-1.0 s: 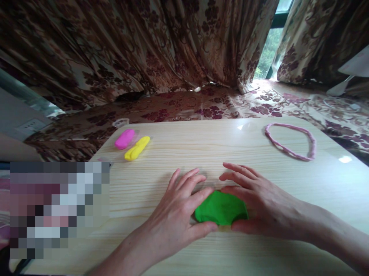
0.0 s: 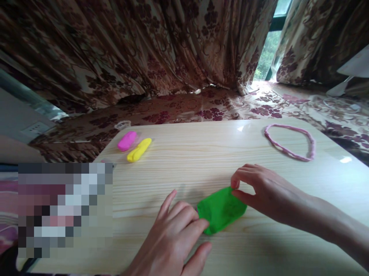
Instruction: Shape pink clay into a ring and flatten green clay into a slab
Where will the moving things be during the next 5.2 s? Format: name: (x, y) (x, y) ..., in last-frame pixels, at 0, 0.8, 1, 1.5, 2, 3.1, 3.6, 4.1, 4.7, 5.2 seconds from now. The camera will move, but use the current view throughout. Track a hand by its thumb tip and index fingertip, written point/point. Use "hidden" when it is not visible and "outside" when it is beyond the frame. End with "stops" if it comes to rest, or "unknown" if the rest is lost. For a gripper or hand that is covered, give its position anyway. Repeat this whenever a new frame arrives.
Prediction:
green clay slab: (221, 210) (217, 204) (215, 203) (215, 204) (220, 206) (219, 207) (219, 207) (219, 206) (220, 207) (230, 193)
left hand: (204, 237)/(210, 226) (198, 212)/(209, 196) (195, 209)/(207, 195) (198, 205)/(201, 211) (195, 205)/(205, 195) (210, 187)/(216, 180) (209, 188)/(213, 176) (208, 188)/(209, 170) (213, 183)/(218, 175) (208, 183)/(203, 168)
right hand: (238, 191)/(236, 192) (230, 181)/(226, 182) (223, 175)/(209, 179) (236, 182)/(238, 186) (233, 180)/(225, 181) (222, 184)/(218, 184) (228, 180)/(217, 185) (230, 179)/(215, 186) (241, 178)/(225, 178) (248, 199)/(238, 176)

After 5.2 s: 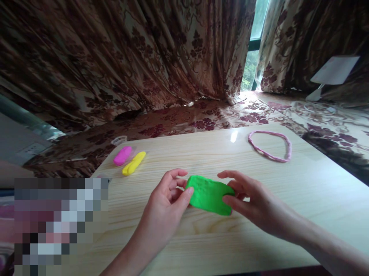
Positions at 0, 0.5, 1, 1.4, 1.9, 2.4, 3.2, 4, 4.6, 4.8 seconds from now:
green clay slab: (210, 195) (205, 206) stops
left hand: (192, 189)/(188, 175) (185, 209)/(193, 198) (195, 219)/(196, 194) (197, 219)/(198, 194) (196, 220)/(200, 191) (201, 219)/(202, 191) (207, 220)/(207, 189) (198, 219)/(197, 189) (202, 220)/(204, 193) (202, 219)/(204, 190)
right hand: (227, 199)/(218, 181) (219, 196)/(204, 199) (211, 218)/(204, 195) (209, 219)/(201, 196) (213, 218)/(207, 195) (218, 216)/(212, 196) (218, 216)/(212, 194) (214, 218)/(205, 190) (219, 218)/(207, 197) (218, 216)/(208, 190)

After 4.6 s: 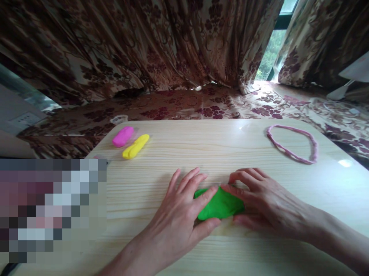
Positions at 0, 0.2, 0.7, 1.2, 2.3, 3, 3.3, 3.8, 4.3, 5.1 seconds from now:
left hand: (216, 221)/(219, 190) (217, 220)/(219, 187) (218, 220)/(220, 188) (218, 219)/(218, 187) (202, 217)/(203, 187) (209, 218)/(211, 187) (213, 217)/(215, 187) (216, 215)/(216, 188) (228, 213)/(227, 186) (216, 191)/(218, 192)
right hand: (238, 222)/(223, 195) (238, 220)/(224, 188) (237, 219)/(222, 189) (238, 216)/(230, 191) (238, 207)/(227, 190) (230, 222)/(219, 191) (228, 219)/(218, 191) (239, 217)/(230, 192) (246, 217)/(238, 192) (248, 196)/(241, 192)

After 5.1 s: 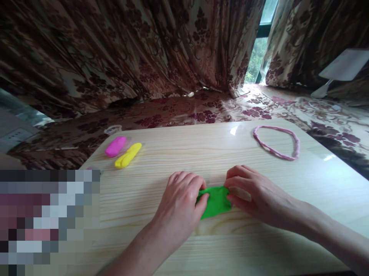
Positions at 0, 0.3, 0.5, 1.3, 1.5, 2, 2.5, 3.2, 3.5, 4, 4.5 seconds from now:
green clay slab: (212, 202) (205, 210) (201, 214) (200, 214) (201, 214) (200, 213) (202, 215) (204, 213) stops
left hand: (204, 193)/(206, 193) (197, 204)/(197, 198) (188, 212)/(194, 206) (188, 221)/(199, 205) (188, 222)/(199, 205) (189, 229)/(199, 204) (196, 244)/(200, 227) (200, 245)/(206, 220) (203, 241)/(205, 213) stops
right hand: (234, 195)/(227, 192) (220, 185)/(215, 187) (212, 181)/(201, 185) (212, 184)/(197, 188) (222, 192)/(197, 188) (220, 191)/(199, 185) (213, 182)/(210, 187) (209, 178)/(195, 184) (207, 182)/(189, 190) (202, 184)/(187, 194) (219, 180)/(199, 190)

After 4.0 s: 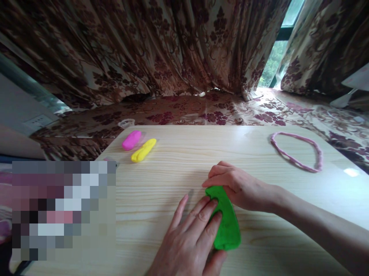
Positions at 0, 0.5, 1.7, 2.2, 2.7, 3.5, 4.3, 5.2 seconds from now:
green clay slab: (223, 217) (224, 217) (228, 218) (233, 200) (228, 208) (225, 208) (226, 209) (228, 211)
left hand: (220, 244)/(224, 217) (219, 244)/(225, 217) (217, 195)/(222, 184) (215, 191)/(212, 182) (210, 205)/(221, 194) (220, 225)/(222, 195) (212, 225)/(217, 195) (210, 224)/(215, 200)
right hand: (220, 187)/(205, 195) (239, 184)/(217, 192) (250, 188)/(237, 188) (253, 205)/(241, 191) (244, 206)/(235, 205) (234, 229)/(228, 201) (240, 227)/(233, 200) (242, 224)/(235, 200)

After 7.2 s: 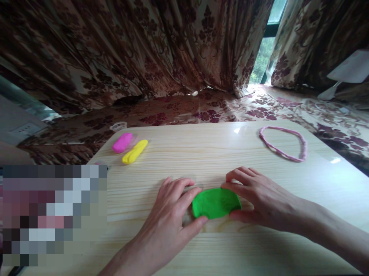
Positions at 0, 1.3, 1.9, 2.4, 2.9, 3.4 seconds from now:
green clay slab: (216, 203) (214, 203) (211, 197) (187, 215) hidden hidden
left hand: (200, 216)/(204, 192) (196, 225)/(197, 199) (200, 197)/(198, 195) (186, 228)/(186, 209) unknown
right hand: (231, 215)/(223, 194) (236, 205)/(222, 186) (236, 193)/(227, 182) (210, 182)/(195, 174) unknown

